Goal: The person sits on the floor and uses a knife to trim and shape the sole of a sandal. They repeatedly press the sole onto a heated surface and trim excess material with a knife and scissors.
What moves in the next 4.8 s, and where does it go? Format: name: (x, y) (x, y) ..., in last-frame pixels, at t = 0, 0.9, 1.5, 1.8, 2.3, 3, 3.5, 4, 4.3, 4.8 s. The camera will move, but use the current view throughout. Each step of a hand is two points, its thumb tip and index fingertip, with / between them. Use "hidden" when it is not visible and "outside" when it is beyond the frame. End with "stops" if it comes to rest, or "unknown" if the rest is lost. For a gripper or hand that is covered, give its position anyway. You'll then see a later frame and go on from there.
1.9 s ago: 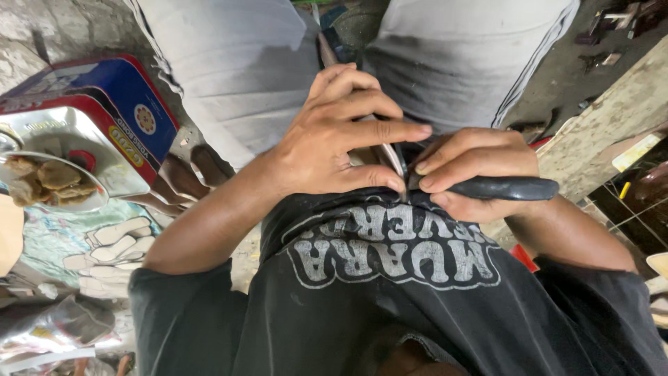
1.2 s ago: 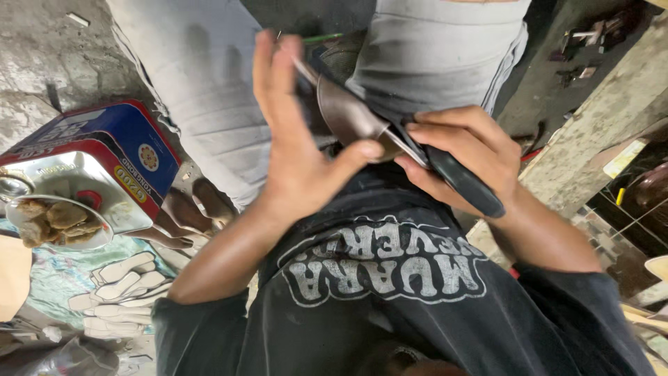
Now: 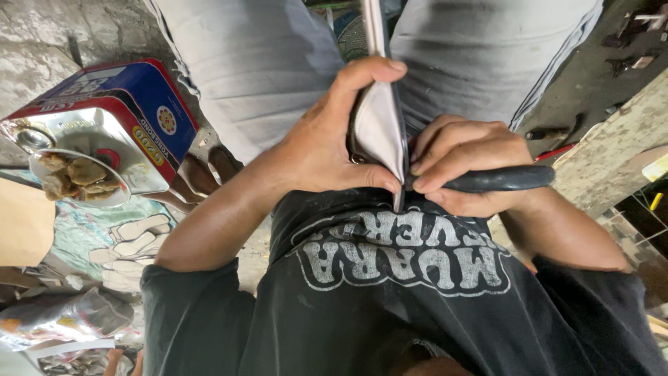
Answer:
black-handled cobbler's hammer: (475, 181) (522, 149) (546, 158) (529, 160) (519, 154) (508, 148) stops
pink slide sandal with gold ornament: (381, 110) (408, 106) (421, 127) (416, 121) (634, 124) outside outside hidden hidden outside
left hand: (394, 188)/(382, 74) (397, 145)/(399, 35) (409, 173)/(426, 93) (401, 161)/(411, 67) (480, 83)/outside unknown
right hand: (423, 192)/(423, 183) (466, 165)/(460, 141) (461, 183)/(453, 163) (483, 159)/(476, 118) (508, 85)/(571, 50) unknown

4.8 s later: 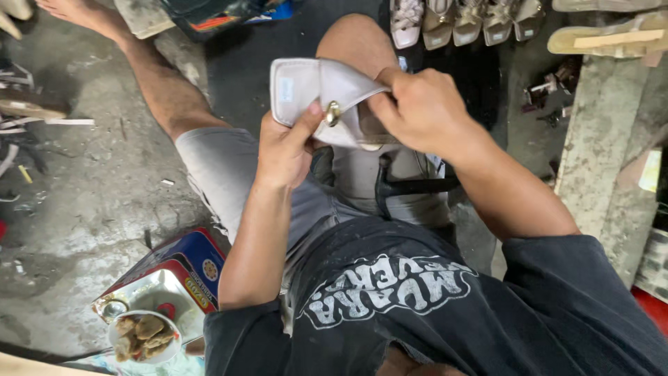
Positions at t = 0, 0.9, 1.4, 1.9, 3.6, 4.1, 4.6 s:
pink slide sandal with gold ornament: (339, 102) (280, 104) (284, 110) (293, 114) hidden hidden hidden
taupe square-toe sandal: (529, 17) hidden hidden hidden (528, 69) hidden hidden
left hand: (317, 107)/(323, 96) (222, 115)/(221, 104) (263, 126)/(226, 108) (304, 117)/(300, 111) (433, 67)/(431, 59) (444, 54)/(442, 51) (425, 63)/(424, 60)
right hand: (374, 97)/(383, 87) (423, 44)/(430, 56) (425, 41)/(420, 51) (387, 43)/(380, 42) (499, 96)/(501, 93) unknown

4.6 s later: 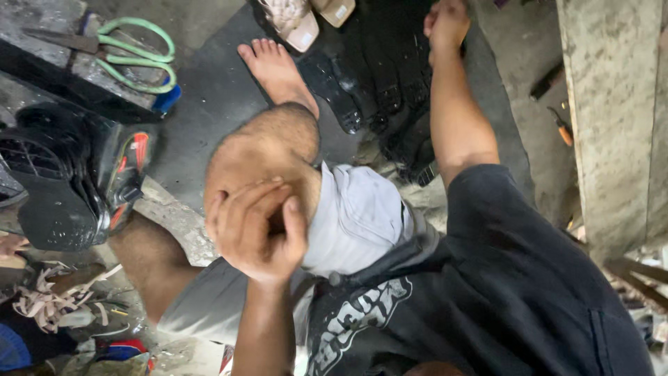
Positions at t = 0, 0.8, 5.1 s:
left hand: (288, 199)/(284, 196) (99, 290)/(25, 319) (306, 363)/(271, 349)

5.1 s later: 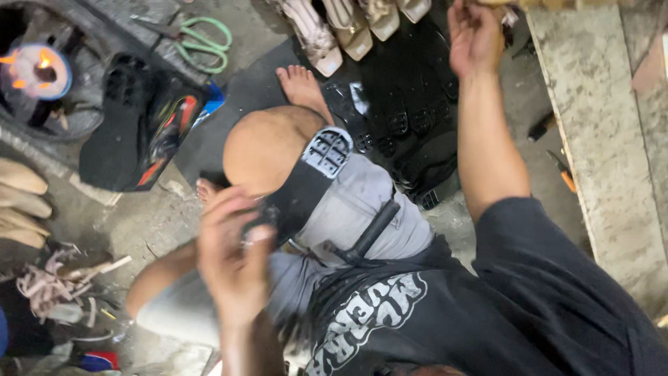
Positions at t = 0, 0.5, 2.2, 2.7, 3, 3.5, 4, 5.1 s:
strappy sandal with tan underside: hidden (259, 151) hidden hidden hidden (216, 298) (280, 288) (266, 328)
black rubber sole: (301, 188) hidden (321, 195) (321, 195) (321, 195) (285, 206) (362, 151) (328, 268)
left hand: (268, 223)/(245, 197) (258, 247)/(214, 244) (239, 199)/(205, 182) (237, 202)/(205, 187) (226, 201)/(188, 186) (193, 312)/(131, 305) (249, 289)/(200, 279) (227, 342)/(221, 304)
right hand: (465, 3)/outside (312, 205)/(306, 193) unknown

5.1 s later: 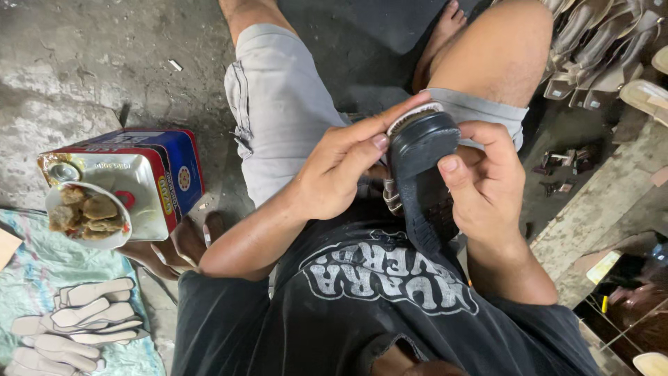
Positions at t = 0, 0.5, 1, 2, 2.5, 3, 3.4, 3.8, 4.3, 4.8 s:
strappy sandal with tan underside: (397, 167) (394, 165) (394, 151) (414, 140) (445, 120) (430, 123) (449, 127) (471, 148) (457, 162) (453, 158)
black rubber sole: (426, 183) (428, 184) (419, 188) (382, 178) (453, 159) (449, 156) (444, 158) (453, 180) (436, 200) (423, 187)
left hand: (381, 135)/(417, 99) (382, 142)/(419, 100) (405, 168)/(414, 108) (367, 126)/(360, 90) (405, 199)/(396, 122) (420, 189)/(415, 118) (430, 178)/(415, 124) (454, 193)/(448, 138) (453, 214)/(466, 173) (423, 187)/(437, 161)
right hand: (445, 159)/(456, 140) (446, 157)/(458, 134) (440, 171)/(458, 136) (431, 212)/(433, 167) (496, 121)/(517, 106) (469, 125)/(497, 115) (504, 131)/(510, 122) (510, 180)/(523, 168) (482, 201)/(497, 185) (488, 173)/(502, 164)

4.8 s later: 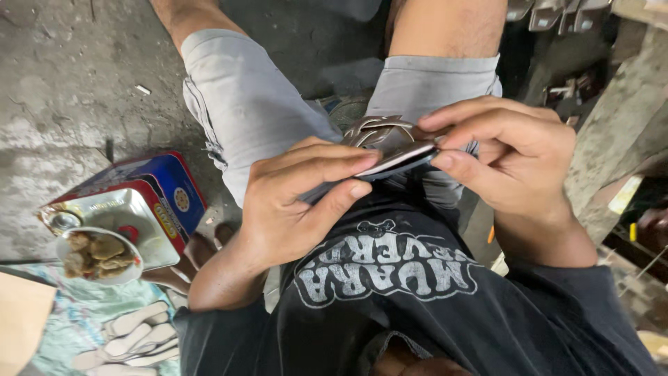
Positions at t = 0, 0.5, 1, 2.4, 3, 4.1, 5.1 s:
strappy sandal with tan underside: (388, 148) (394, 66) (403, 93) (408, 94) (536, 128) (425, 111) (413, 128)
black rubber sole: (391, 170) (375, 112) (409, 74) (419, 80) (559, 96) (407, 104) (412, 101)
left hand: (362, 188)/(366, 159) (303, 100)/(278, 63) (385, 112)/(372, 62) (426, 99)/(426, 85) (483, 107)/(496, 70) (358, 144)/(340, 101) (382, 142)/(375, 123)
right hand: (434, 153)/(446, 139) (473, 184)/(492, 110) (442, 100)/(460, 79) (479, 122)/(488, 91) (576, 195)/(614, 144) (418, 122)/(428, 80) (390, 145)/(408, 127)

